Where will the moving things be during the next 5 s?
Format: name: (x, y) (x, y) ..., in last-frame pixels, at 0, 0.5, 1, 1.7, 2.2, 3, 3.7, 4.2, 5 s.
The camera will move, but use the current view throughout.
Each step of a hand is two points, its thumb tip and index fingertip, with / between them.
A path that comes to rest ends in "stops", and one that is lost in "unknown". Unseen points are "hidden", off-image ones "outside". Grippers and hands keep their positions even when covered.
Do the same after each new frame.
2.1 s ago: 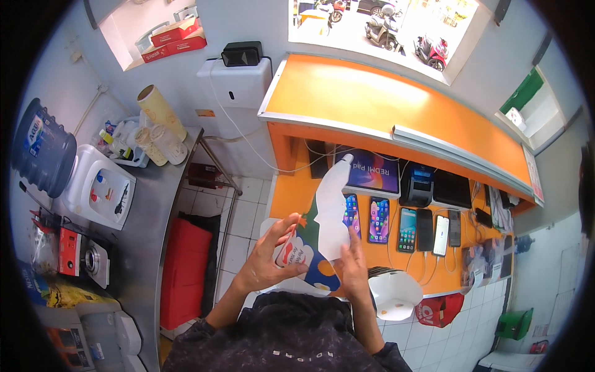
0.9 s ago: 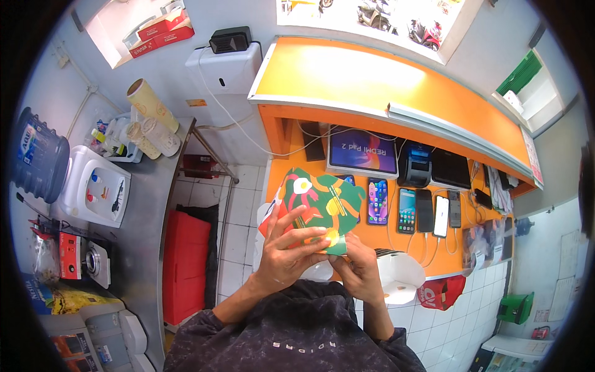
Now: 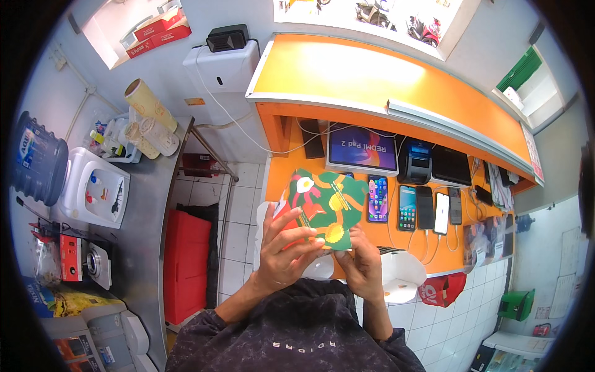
colorful printed paper food box: (321, 209) (321, 206) (310, 242) (305, 251) (308, 250) (316, 249) (296, 218) (305, 223) (296, 231)
left hand: (322, 253)/(321, 246) (320, 256)/(319, 248) (307, 265)/(311, 238) (305, 264)/(320, 245) (310, 262)/(322, 241) (315, 262)/(327, 245) (285, 208)/(300, 203) (300, 222)/(312, 215) (300, 241)/(301, 227)
right hand: (331, 250)/(333, 241) (330, 253)/(333, 242) (325, 269)/(335, 257) (327, 267)/(339, 258) (328, 258)/(334, 246) (347, 248)/(345, 233) (297, 276)/(298, 245) (309, 272)/(306, 246) (308, 269)/(307, 258)

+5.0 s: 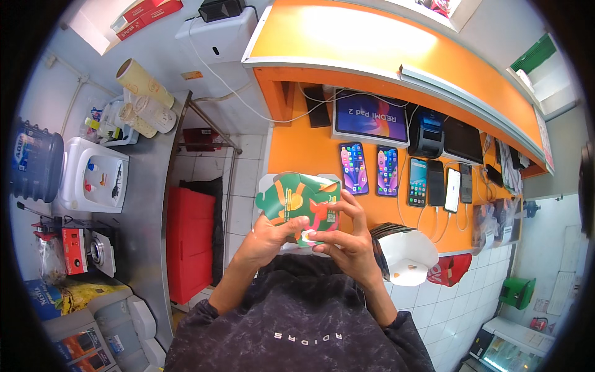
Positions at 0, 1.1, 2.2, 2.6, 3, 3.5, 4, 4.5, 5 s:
colorful printed paper food box: (299, 206) (307, 210) (430, 287) (422, 258) (409, 252) (417, 248) (417, 247) (417, 248) (411, 253)
stack of nested paper food boxes: (390, 249) (390, 249) (390, 249) (390, 266) (392, 253) (401, 250) (403, 244) (407, 233) (404, 228)
left hand: (304, 218)/(306, 202) (306, 217)/(312, 197) (332, 269)/(342, 247) (401, 240)/(401, 227) (400, 237)/(398, 217) (396, 230)/(402, 216) (393, 235)/(406, 221) (388, 250)/(413, 227) (403, 280)/(413, 232)
right hand: (314, 249)/(312, 237) (321, 224)/(337, 216) (457, 273)/(456, 247) (438, 233)/(436, 221) (425, 227)/(426, 221) (419, 284)/(418, 272) (423, 277)/(414, 271) (395, 264)/(403, 251) (391, 277)/(394, 251)

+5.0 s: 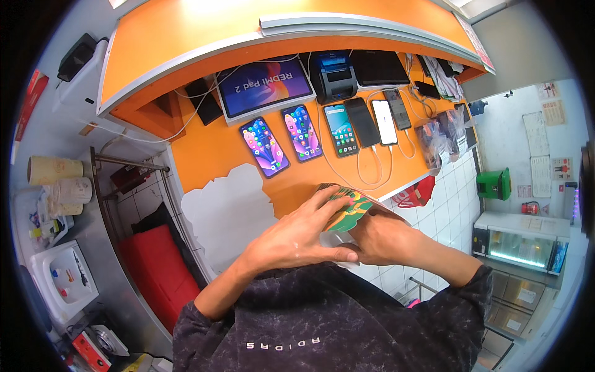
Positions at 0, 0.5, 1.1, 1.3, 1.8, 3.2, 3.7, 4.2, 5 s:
colorful printed paper food box: (355, 219) (354, 218) (340, 233) (339, 235) (337, 237) (351, 231) (347, 230) (353, 230) (357, 233)
stack of nested paper food boxes: (333, 203) (332, 201) (323, 214) (326, 212) (329, 221) (335, 214) (329, 214) (334, 212) (338, 212)
left hand: (353, 261)/(347, 199) (351, 242)/(348, 198) (343, 235)/(340, 195) (336, 209)/(337, 194) (332, 206)/(343, 200) (329, 223)/(344, 197) (319, 226)/(322, 199) (318, 220)/(342, 194) (331, 215)/(339, 194)
right hand: (346, 249)/(339, 220) (347, 243)/(330, 219) (341, 253)/(320, 229) (338, 257)/(318, 234) (342, 260)/(326, 239) (336, 252)/(315, 227) (336, 261)/(318, 226) (335, 247)/(334, 233) (334, 247)/(324, 225)

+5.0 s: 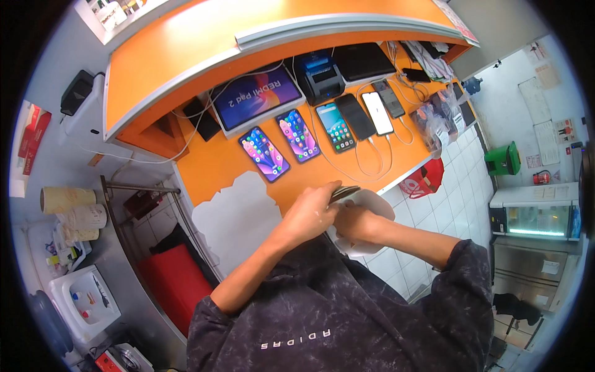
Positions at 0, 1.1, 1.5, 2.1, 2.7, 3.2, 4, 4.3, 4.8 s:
stack of nested paper food boxes: (342, 203) (333, 209) (331, 207) (322, 242) stops
colorful printed paper food box: (236, 219) (236, 219) (236, 219) (236, 219) (242, 221) (233, 220) (202, 229) (211, 242) (216, 230)
left hand: (332, 204)/(337, 183) (332, 251)/(341, 235) (322, 245)/(327, 242) (256, 236)/(243, 221) (245, 253)/(222, 244) (220, 259)/(215, 248) (244, 246)/(231, 224) (257, 250)/(245, 230) (255, 258)/(250, 251)
right hand: (343, 237)/(331, 217) (364, 203)/(369, 178) (360, 189)/(362, 187) (343, 267)/(339, 234) (270, 220)/(279, 192) (272, 210)/(283, 188) (255, 248)/(243, 237) (261, 252)/(250, 242) (265, 248)/(253, 241)

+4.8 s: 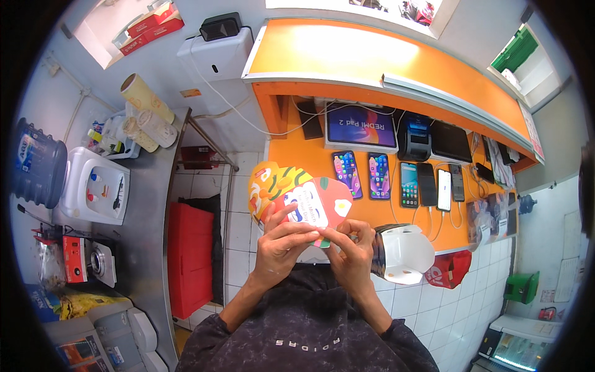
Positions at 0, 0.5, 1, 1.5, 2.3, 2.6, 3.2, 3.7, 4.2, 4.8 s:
colorful printed paper food box: (299, 205) (302, 218) (302, 223) (288, 223) (299, 221) (299, 219) (303, 227) (303, 240) (306, 241) (300, 255)
left hand: (314, 246)/(317, 236) (315, 246)/(314, 234) (317, 288)/(310, 274) (269, 248)/(282, 236) (292, 244)/(307, 234) (290, 244)/(308, 229) (306, 251)/(313, 229) (303, 259)/(315, 226) (268, 237)/(299, 218) (298, 263)/(308, 247)
right hand: (326, 243)/(325, 229) (331, 243)/(334, 232) (355, 223)/(362, 209) (330, 276)/(322, 252) (326, 249)/(339, 247) (323, 250)/(338, 245) (313, 247)/(326, 213) (304, 241)/(308, 207) (331, 222)/(333, 209) (322, 261)/(316, 241)

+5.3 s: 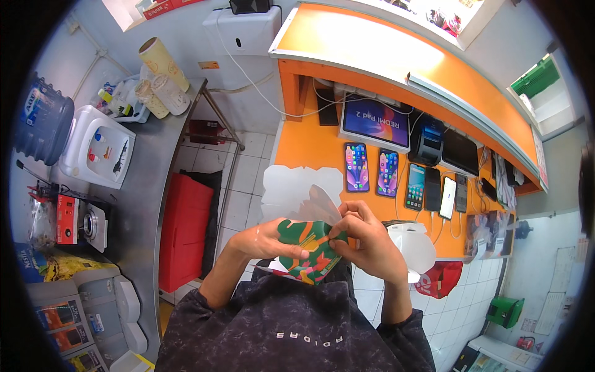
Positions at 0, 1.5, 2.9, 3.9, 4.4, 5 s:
colorful printed paper food box: (307, 244) (309, 243) (329, 215) (332, 200) (324, 191) (317, 224)
left hand: (308, 256)/(318, 242) (309, 257)/(321, 245) (315, 248)/(308, 183) (328, 234)/(331, 215) (326, 238)/(320, 225) (310, 237)/(305, 212)
right hand: (332, 247)/(333, 237) (336, 248)/(334, 229) (336, 216)/(338, 190) (335, 235)/(338, 217) (343, 231)/(347, 219) (331, 252)/(338, 238)

